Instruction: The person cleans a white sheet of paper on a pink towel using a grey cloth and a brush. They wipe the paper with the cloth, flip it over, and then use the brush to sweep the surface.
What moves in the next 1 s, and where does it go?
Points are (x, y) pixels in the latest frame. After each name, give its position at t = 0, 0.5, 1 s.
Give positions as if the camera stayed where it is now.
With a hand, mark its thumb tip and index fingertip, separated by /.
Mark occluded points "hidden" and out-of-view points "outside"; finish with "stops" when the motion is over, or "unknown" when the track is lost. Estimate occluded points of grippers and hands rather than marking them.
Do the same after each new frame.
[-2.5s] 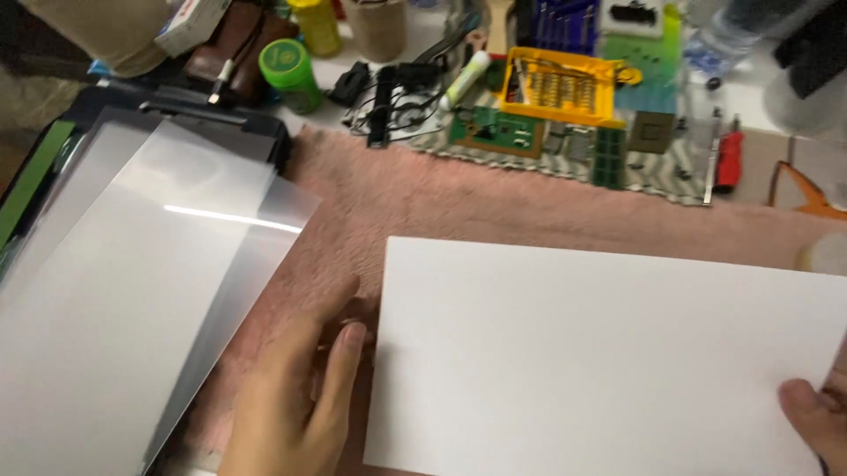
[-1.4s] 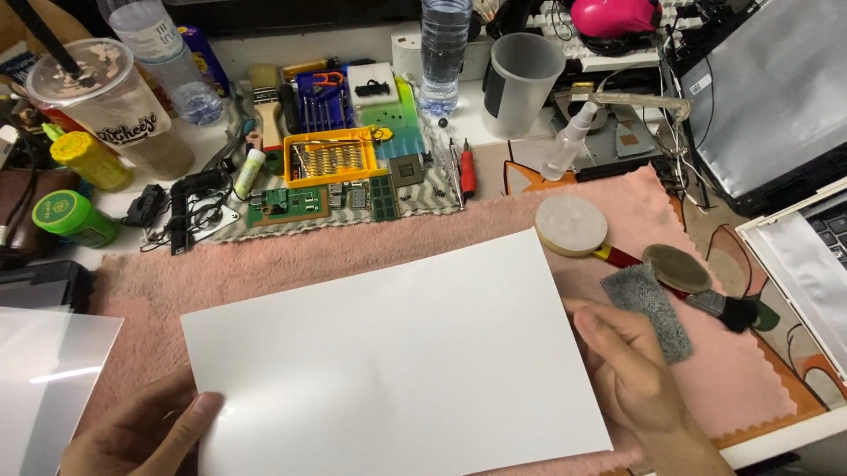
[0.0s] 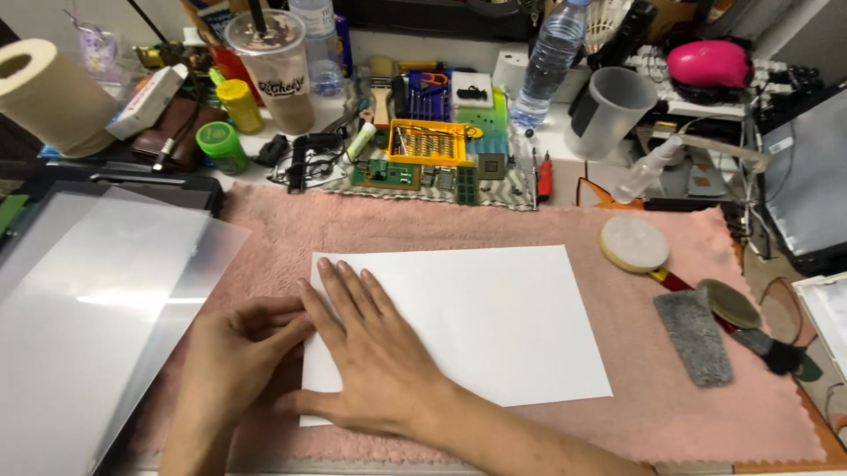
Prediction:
left hand: (315, 320)/(311, 307) (315, 317)/(308, 304) (294, 305)/(293, 291)
right hand: (278, 405)/(301, 280) (505, 319)/(521, 249) (580, 296)/(587, 256)

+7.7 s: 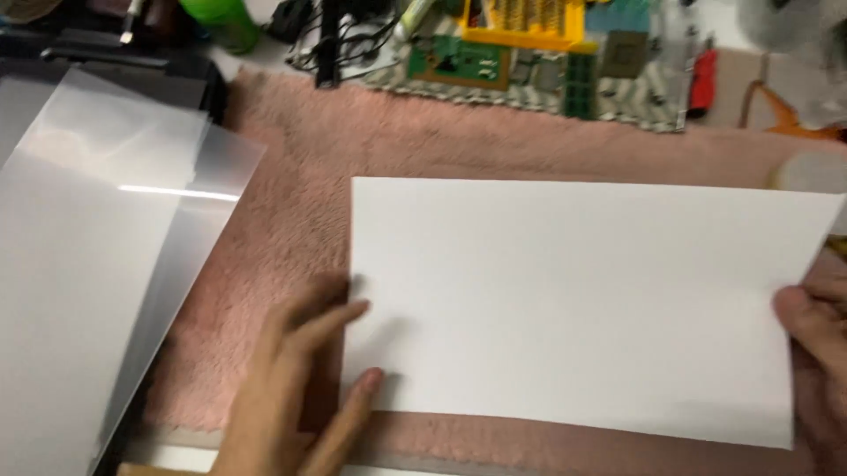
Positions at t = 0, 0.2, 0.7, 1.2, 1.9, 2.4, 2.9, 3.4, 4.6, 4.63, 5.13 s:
white sheet of paper: (576, 304) (550, 306) (554, 300) (560, 302) (490, 250) (553, 285) (543, 293) (542, 278) stops
small clear spray bottle: hidden outside outside outside outside (749, 199) (484, 222) hidden hidden hidden hidden
left hand: (375, 377)/(362, 306) (354, 320)/(335, 239) (373, 321)/(390, 330) (389, 388)/(390, 378) (349, 267)/(377, 243) (407, 336)/(381, 224) (375, 332)/(343, 216) (241, 251)/(274, 197) (268, 248)/(301, 211) stops

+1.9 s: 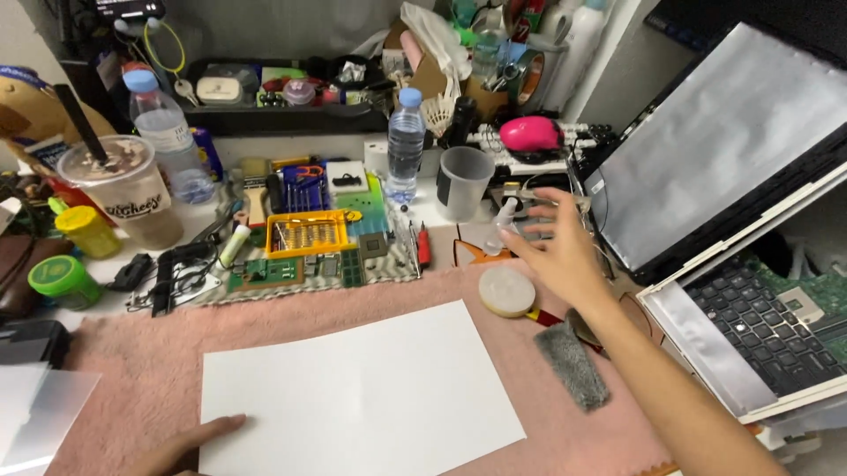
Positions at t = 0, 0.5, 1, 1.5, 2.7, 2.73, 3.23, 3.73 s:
white sheet of paper: (355, 397) (379, 403) (371, 412) (367, 400) stops
small clear spray bottle: (502, 225) (448, 305) (289, 370) hidden hidden hidden hidden hidden
left hand: (207, 459)/(237, 425) outside/(204, 396) outside/(171, 399) (72, 452)/(108, 401) (100, 444)/(135, 406) (99, 444)/(134, 407) (100, 443)/(136, 408) (126, 443)/(143, 411)
right hand: (505, 238)/(535, 195) (433, 281)/(425, 255) (248, 389)/(222, 372) (239, 473)/(223, 466) (387, 388)/(372, 378) (394, 414)/(381, 407) (449, 369)/(431, 364) (498, 352)/(481, 343)

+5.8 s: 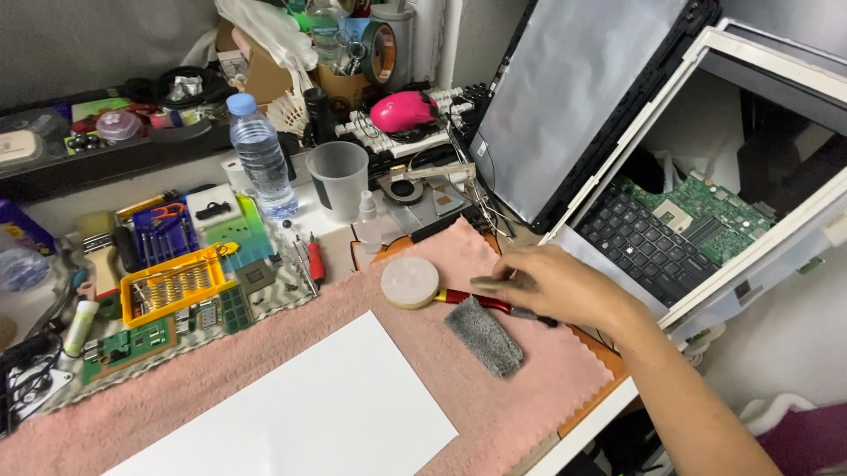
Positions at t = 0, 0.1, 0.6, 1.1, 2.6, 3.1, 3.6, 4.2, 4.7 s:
olive round disc: (492, 283) (496, 274) (455, 247) stops
brush with red and yellow handle: (490, 303) (490, 303) (493, 296) (471, 229) (217, 371) (190, 440) (396, 287) outside (410, 313)
right hand: (499, 302)/(494, 286) (492, 277)/(487, 269) (492, 308)/(475, 285) (430, 273)/(440, 271) (143, 431)/(157, 424) outside (348, 327)/(359, 338) outside (385, 351)/(407, 370)

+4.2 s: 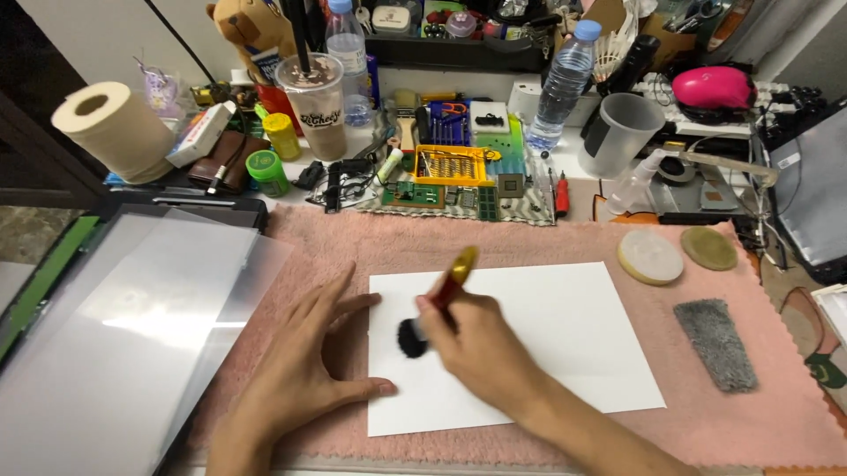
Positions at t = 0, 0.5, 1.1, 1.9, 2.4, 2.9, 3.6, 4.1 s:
brush with red and yellow handle: (443, 294) (659, 282) (407, 320) (531, 322) (662, 359) (721, 307) (392, 232) (401, 233)
left hand: (394, 396)/(355, 265) (395, 398)/(355, 266) (331, 316)/(348, 266) (389, 337)/(391, 315) (382, 348)/(389, 307) (384, 325)/(388, 292) (328, 294)/(342, 279) (339, 294)/(344, 288)
right hand: (418, 306)/(422, 334) (629, 299)/(638, 327) (382, 332)/(386, 348) (491, 334)/(489, 350) (613, 364)/(614, 379) (723, 300)/(696, 291) (372, 268)/(373, 265) (376, 272)/(376, 275)

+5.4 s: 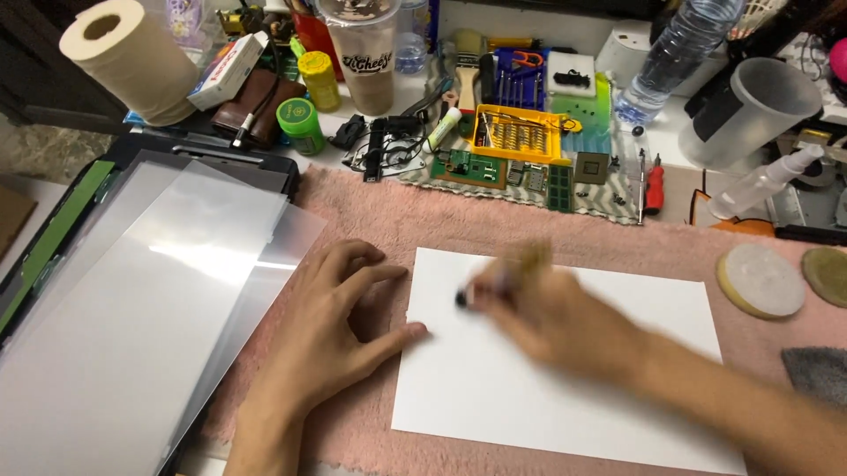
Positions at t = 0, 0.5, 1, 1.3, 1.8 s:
brush with red and yellow handle: (507, 278) (540, 220) (501, 412) (530, 304) (556, 271)
left hand: (423, 334)/(404, 275) (401, 323)/(405, 278) (400, 323)/(410, 288) stops
right hand: (481, 303)/(475, 310) (499, 249)/(486, 241) (477, 421)/(472, 403) (509, 307)/(497, 279) (536, 289)/(517, 276)

